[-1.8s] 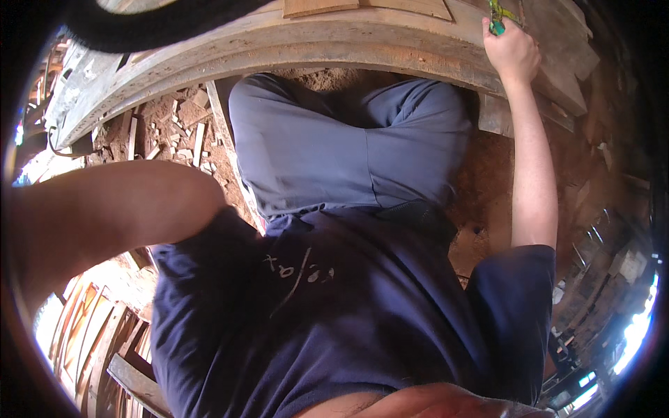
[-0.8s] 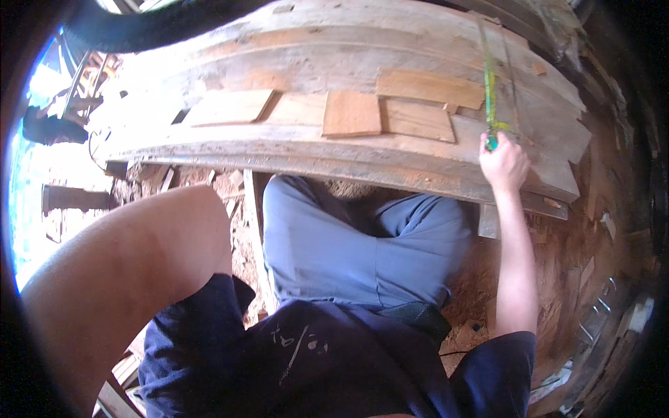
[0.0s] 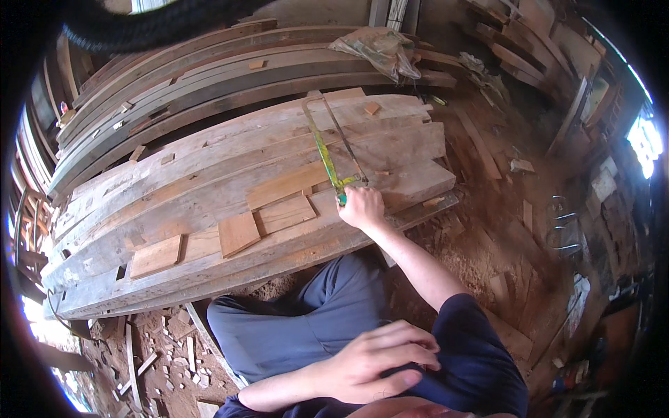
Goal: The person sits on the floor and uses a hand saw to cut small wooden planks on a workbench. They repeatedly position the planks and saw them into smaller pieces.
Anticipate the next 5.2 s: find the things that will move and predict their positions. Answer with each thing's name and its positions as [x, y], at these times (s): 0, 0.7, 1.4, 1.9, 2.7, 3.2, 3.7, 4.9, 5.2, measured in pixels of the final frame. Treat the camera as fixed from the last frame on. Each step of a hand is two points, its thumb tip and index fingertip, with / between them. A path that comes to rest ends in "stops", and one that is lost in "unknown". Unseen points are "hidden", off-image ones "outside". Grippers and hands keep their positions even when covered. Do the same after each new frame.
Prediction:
yellow-green hacksaw: [332, 155] [330, 158] [334, 158] [334, 156] [334, 159] [336, 165] stops
squarish orange-brown wooden board: [238, 234] [238, 234] [238, 234] [238, 234] [244, 226] [265, 244] [272, 247] stops
left hand: [415, 375]/[430, 363] [308, 369]/[326, 383] [252, 338]/[226, 320] [287, 353]/[249, 334] [265, 237]/[235, 210] [280, 268]/[264, 222] [282, 265]/[273, 228] [281, 267]/[278, 237] unknown

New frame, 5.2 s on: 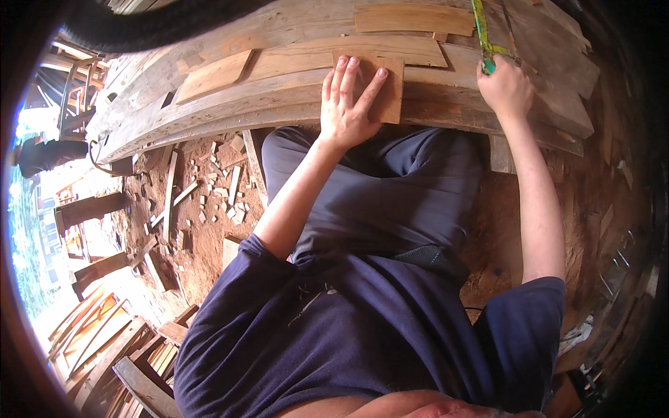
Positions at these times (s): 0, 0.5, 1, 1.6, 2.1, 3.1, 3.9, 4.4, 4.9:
yellow-green hacksaw: [485, 27] [484, 27] [485, 28] [486, 26] [483, 14] [487, 12] [484, 3] [489, 8] [489, 12]
squarish orange-brown wooden board: [375, 89] [375, 85] [351, 77] [330, 43] [310, 64] stops
right hand: [482, 66]/[494, 69] [482, 65]/[494, 68] [483, 66]/[495, 69] [483, 65]/[495, 67] [485, 61]/[499, 66] [488, 58]/[503, 62] [488, 55]/[508, 59] stops

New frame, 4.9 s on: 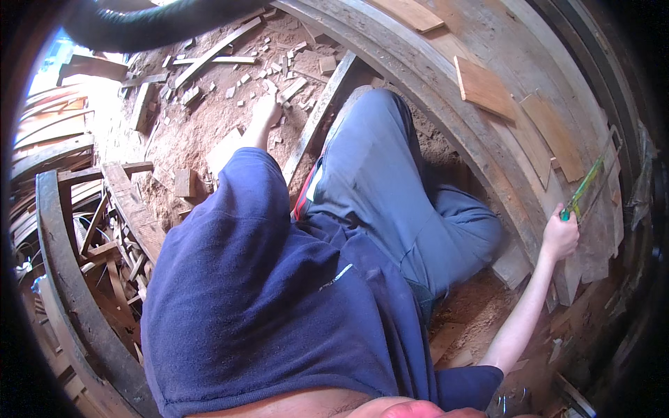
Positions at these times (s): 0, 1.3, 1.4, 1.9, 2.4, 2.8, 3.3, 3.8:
yellow-green hacksaw: [590, 180] [589, 178] [590, 178] [588, 179] [587, 181] [586, 182] [595, 205] [581, 187]
short thin wooden strip: [293, 90] [350, 28] [426, 51] [528, 159] [534, 172] [536, 174] [539, 181] [542, 180]
left hand: [281, 106]/[275, 93] [337, 58]/[323, 55] [396, 73]/[383, 61] [514, 154]/[527, 140] [528, 166]/[531, 155] [533, 170]/[530, 158] [535, 175]/[531, 161] [538, 181]/[531, 163]
right hand: [562, 204]/[570, 214] [560, 205]/[563, 217] [560, 205]/[562, 218] [558, 204]/[560, 214] [557, 205]/[560, 214] [557, 200]/[560, 212] [555, 229]/[539, 239] [542, 207]/[531, 225]

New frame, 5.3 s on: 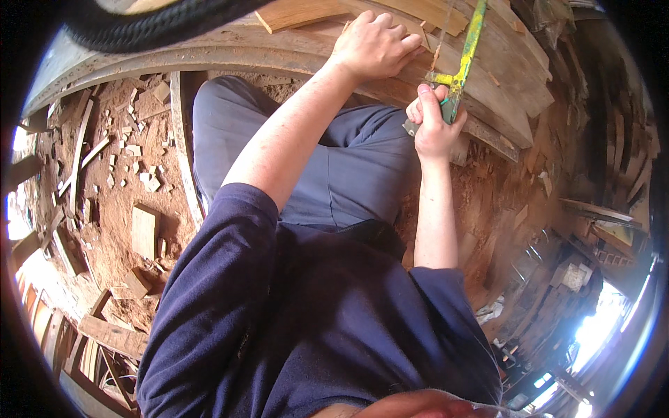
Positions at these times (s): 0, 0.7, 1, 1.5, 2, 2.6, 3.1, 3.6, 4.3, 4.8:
yellow-green hacksaw: [467, 47] [458, 65] [459, 58] [462, 54] [464, 47] [460, 47] [457, 59] [433, 63] [441, 96] [460, 112]
left hand: [416, 55]/[406, 42] [415, 51]/[400, 43] [416, 51]/[399, 42] [415, 54]/[400, 43] [416, 54]/[400, 43] [417, 56]/[405, 43] [413, 55]/[399, 43] [407, 50]/[387, 44] stops
right hand: [423, 87]/[429, 108] [424, 113]/[429, 135] [419, 97]/[425, 119] [429, 85]/[439, 108] [433, 74]/[442, 95] [428, 75]/[436, 94] [421, 91]/[429, 104] [400, 119]/[406, 137] [400, 161]/[410, 180] [429, 179]/[432, 196]

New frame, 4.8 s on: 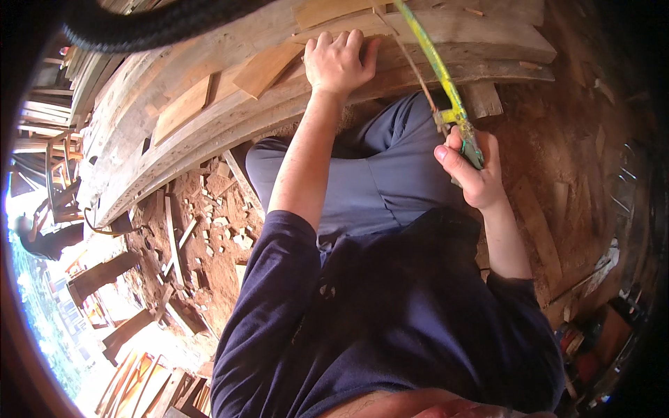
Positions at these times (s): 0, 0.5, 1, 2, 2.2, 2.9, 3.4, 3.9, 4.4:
yellow-green hacksaw: [431, 68] [401, 34] [410, 32] [412, 36] [411, 46] stops
right hand: [440, 146]/[455, 160] [391, 76]/[406, 86] [395, 70]/[411, 82] [398, 76]/[419, 92] [404, 97]/[421, 112] [404, 91]/[423, 105] [405, 96]/[426, 110] [410, 99]/[432, 117] [403, 98]/[424, 112]

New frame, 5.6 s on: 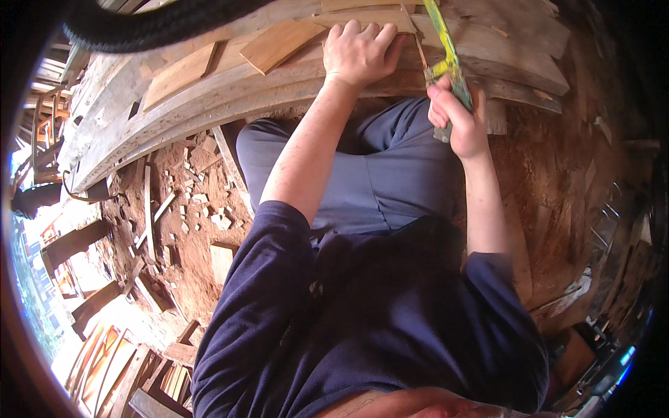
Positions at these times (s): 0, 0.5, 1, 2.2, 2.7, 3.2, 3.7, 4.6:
yellow-green hacksaw: [440, 42] [446, 37] [440, 26] [444, 23] [443, 26] [434, 9] [432, 18] [434, 24]
right hand: [430, 88]/[441, 104] [442, 91]/[455, 114] [439, 81]/[458, 57] [439, 77]/[466, 48] [446, 86]/[468, 62] [446, 84]/[464, 57] [438, 86]/[456, 60] [440, 90]/[454, 63]

